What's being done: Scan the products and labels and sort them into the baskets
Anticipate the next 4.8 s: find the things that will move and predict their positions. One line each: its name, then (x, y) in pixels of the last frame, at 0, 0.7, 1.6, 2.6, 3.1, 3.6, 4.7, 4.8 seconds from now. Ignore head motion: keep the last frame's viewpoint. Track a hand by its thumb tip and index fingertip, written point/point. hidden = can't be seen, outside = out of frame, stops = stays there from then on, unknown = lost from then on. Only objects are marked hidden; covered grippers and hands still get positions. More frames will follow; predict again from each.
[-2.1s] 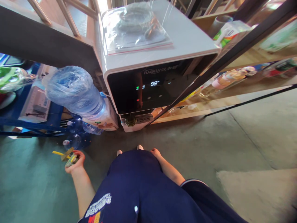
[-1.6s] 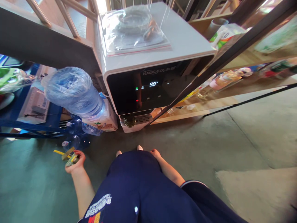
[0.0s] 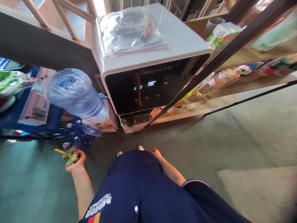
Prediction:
left hand: (66, 165)/(69, 153) (67, 163)/(71, 153) (68, 160)/(71, 150) (67, 163)/(70, 151) (67, 163)/(70, 152) (68, 164)/(69, 153) (65, 171)/(67, 161) (66, 170)/(67, 160)
right hand: (149, 151)/(151, 152) (149, 150)/(151, 151) (148, 150)/(150, 151) (148, 149)/(150, 150) (148, 148)/(150, 150) (148, 145)/(150, 146) (134, 119)/(134, 111) (135, 118)/(134, 110)

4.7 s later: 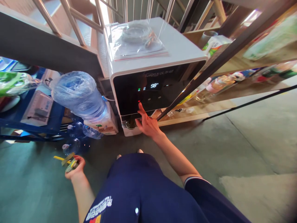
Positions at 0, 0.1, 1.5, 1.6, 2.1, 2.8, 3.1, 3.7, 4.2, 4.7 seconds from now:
translucent olive-green water bottle: (131, 123) (131, 123) (131, 123) (131, 123) (132, 124) (115, 156) (82, 186) outside outside outside
light green flip lid with straw and strap: (71, 164) (72, 164) (72, 164) (72, 165) (62, 192) (80, 191) (42, 217) outside outside outside
left hand: (66, 171)/(68, 161) (66, 170)/(68, 160) (67, 171)/(69, 161) (67, 172)/(68, 162) (58, 198)/(59, 186) (89, 190)/(73, 186) (52, 216)/(36, 208) outside outside outside
right hand: (137, 119)/(137, 112) (138, 118)/(137, 111) (139, 132)/(139, 129) (137, 134)/(138, 132) (128, 124)/(133, 118) (118, 167)/(109, 150) (79, 202)/(64, 186) outside outside outside

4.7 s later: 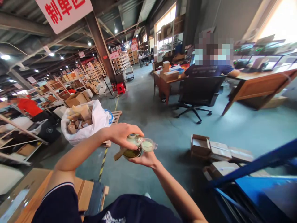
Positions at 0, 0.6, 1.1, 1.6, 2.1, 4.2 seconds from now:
translucent olive-green water bottle: (133, 152) (136, 95) (131, 85) (124, 74) (124, 71) (137, 57)
light green flip lid with straw and strap: (135, 141) (136, 91) (130, 82) (125, 76) (124, 73) (137, 59)
left hand: (136, 148)/(144, 140) (138, 92)/(136, 91) (131, 82)/(130, 81) (125, 77)/(123, 76) (125, 73)/(124, 73) (138, 60)/(137, 61)
right hand: (128, 157)/(131, 141) (135, 101)/(136, 94) (131, 90)/(133, 83) (125, 79)/(127, 75) (127, 70)/(127, 69) (137, 57)/(137, 57)

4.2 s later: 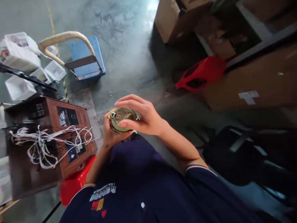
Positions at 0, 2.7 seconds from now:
translucent olive-green water bottle: (123, 121) outside
light green flip lid with straw and strap: (123, 117) outside
right hand: (119, 129)/(115, 110) outside

